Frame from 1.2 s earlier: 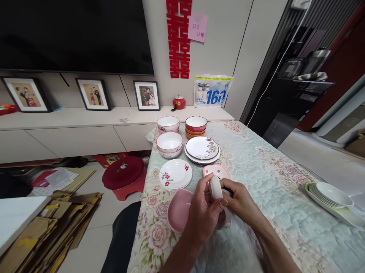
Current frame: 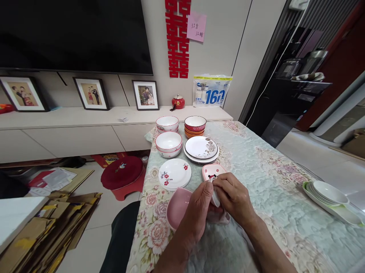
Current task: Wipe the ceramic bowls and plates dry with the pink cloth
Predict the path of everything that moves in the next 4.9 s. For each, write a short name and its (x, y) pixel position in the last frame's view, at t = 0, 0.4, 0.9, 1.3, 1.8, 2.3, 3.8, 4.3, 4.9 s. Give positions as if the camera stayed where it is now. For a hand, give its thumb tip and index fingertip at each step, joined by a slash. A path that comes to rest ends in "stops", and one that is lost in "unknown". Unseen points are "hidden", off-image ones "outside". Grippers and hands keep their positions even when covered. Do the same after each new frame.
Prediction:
small white ceramic dish: (214, 193) (215, 188) (216, 188) (214, 186) (216, 188) (216, 187) (213, 188) stops
left hand: (211, 182)/(220, 189) (223, 193)/(212, 174) (223, 194)/(216, 176) (221, 189)/(217, 177) (227, 197)/(215, 176) (223, 191)/(216, 176) (209, 189)/(212, 187) (208, 190)/(213, 194) (205, 191)/(211, 194)
right hand: (217, 185)/(209, 185) (214, 195)/(214, 197) (219, 185)/(215, 186) (217, 192)/(216, 194) (217, 189)/(215, 192) (218, 191)/(216, 191) (217, 184)/(213, 182) (221, 186)/(215, 182) (223, 187)/(215, 184)

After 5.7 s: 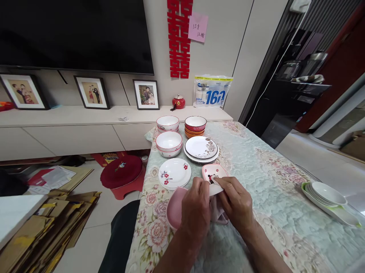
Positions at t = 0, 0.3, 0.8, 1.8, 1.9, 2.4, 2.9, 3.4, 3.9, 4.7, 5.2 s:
small white ceramic dish: (214, 190) (212, 185) (214, 189) (209, 187) (202, 185) (207, 189) (218, 194) (211, 190) (216, 191) (202, 179) (219, 186)
pink cloth: (218, 209) (218, 209) (219, 209) (217, 210) (216, 212) (216, 211) (220, 215) (217, 213) (219, 210) (215, 209) (226, 211)
left hand: (204, 190)/(211, 191) (202, 186)/(208, 187) (205, 190)/(211, 191) (201, 184)/(204, 187) (198, 181)/(199, 181) (208, 194)/(207, 173) (216, 187)/(219, 175) (209, 181)/(213, 173) (213, 183)/(215, 174) (191, 172)/(197, 166) (209, 182)/(212, 169)
right hand: (221, 186)/(213, 180) (214, 184)/(211, 190) (218, 185)/(213, 183) (212, 187)/(212, 195) (212, 188)/(212, 197) (215, 186)/(212, 184) (219, 185)/(217, 187) (216, 190)/(209, 193) (214, 192)/(213, 197) (217, 184)/(215, 188) (223, 182)/(225, 195)

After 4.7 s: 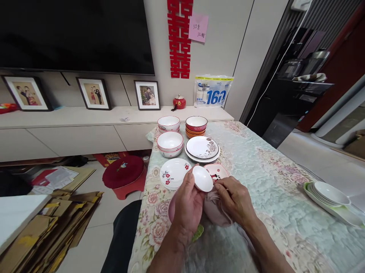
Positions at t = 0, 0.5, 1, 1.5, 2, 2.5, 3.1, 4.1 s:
small white ceramic dish: (202, 179) (220, 185) (301, 184) (340, 192) (336, 194) stops
pink cloth: (216, 209) (227, 211) (232, 208) (232, 208) (232, 208) (212, 207) (229, 201) hidden
pink peach-shaped bowl with green leaf: (173, 209) (173, 209) (173, 209) (173, 209) (173, 209) (173, 209) (187, 210) (213, 191)
left hand: (192, 172)/(197, 166) (209, 182)/(213, 169) (228, 192)/(224, 180) (227, 192)/(223, 181) (213, 181)/(211, 172) (179, 171)/(177, 164) (177, 173)/(177, 166) (199, 173)/(213, 172)
right hand: (218, 183)/(216, 187) (223, 181)/(225, 194) (305, 184)/(305, 193) (345, 195)/(351, 194) (349, 190)/(348, 192) (218, 207)/(213, 207) (199, 199)/(203, 203) (224, 183)/(239, 198)

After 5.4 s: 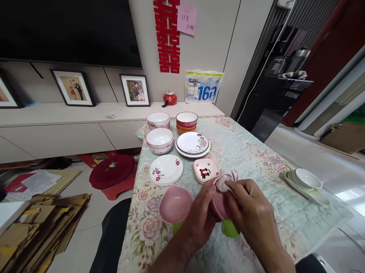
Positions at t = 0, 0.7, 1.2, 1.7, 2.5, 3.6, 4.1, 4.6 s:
pink cloth: (226, 180) (218, 203) (230, 185) (221, 190) (220, 207) (216, 223) (220, 195) (220, 187)
pink peach-shaped bowl with green leaf: (223, 205) (219, 215) (228, 219) (223, 214) (213, 206) (209, 194) (212, 201) (211, 202)
left hand: (213, 185)/(220, 176) (211, 190)/(226, 189) (219, 198)/(227, 190) unknown
right hand: (230, 192)/(225, 183) (220, 212)/(217, 219) (233, 189)/(231, 188) (221, 195)/(217, 191) (214, 201)/(210, 189) (213, 214)/(201, 208) (222, 202)/(213, 201) (216, 198)/(211, 196)

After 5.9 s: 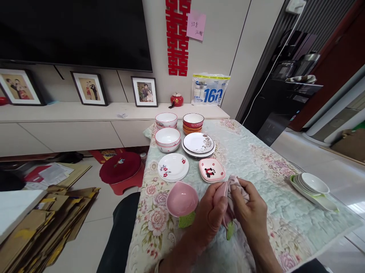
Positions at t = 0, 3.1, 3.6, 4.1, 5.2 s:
pink cloth: (237, 191) (226, 184) (228, 199) (225, 204) (250, 188)
pink peach-shaped bowl with green leaf: (224, 201) hidden (222, 201) (220, 194) (234, 204)
right hand: (233, 187)/(232, 182) (231, 193)/(227, 193) (219, 207)/(212, 199) (221, 209)/(217, 202) (244, 189)/(240, 182)

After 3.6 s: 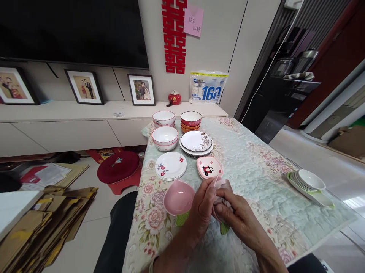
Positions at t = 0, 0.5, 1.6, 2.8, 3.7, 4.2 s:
pink cloth: (224, 197) (222, 202) (247, 186) (224, 197) (218, 190) (230, 189)
pink peach-shaped bowl with green leaf: (218, 199) (217, 192) (230, 201) (224, 207) (222, 205) (222, 204)
left hand: (214, 185)/(219, 178) (212, 187)/(214, 177) (230, 199)/(228, 200) (234, 209)/(234, 206) (229, 195)/(228, 200) (227, 198)/(226, 201)
right hand: (216, 205)/(209, 197) (217, 207)/(213, 200) (241, 187)/(237, 180) (222, 197)/(215, 191) (225, 195)/(216, 189) (229, 189)/(222, 185)

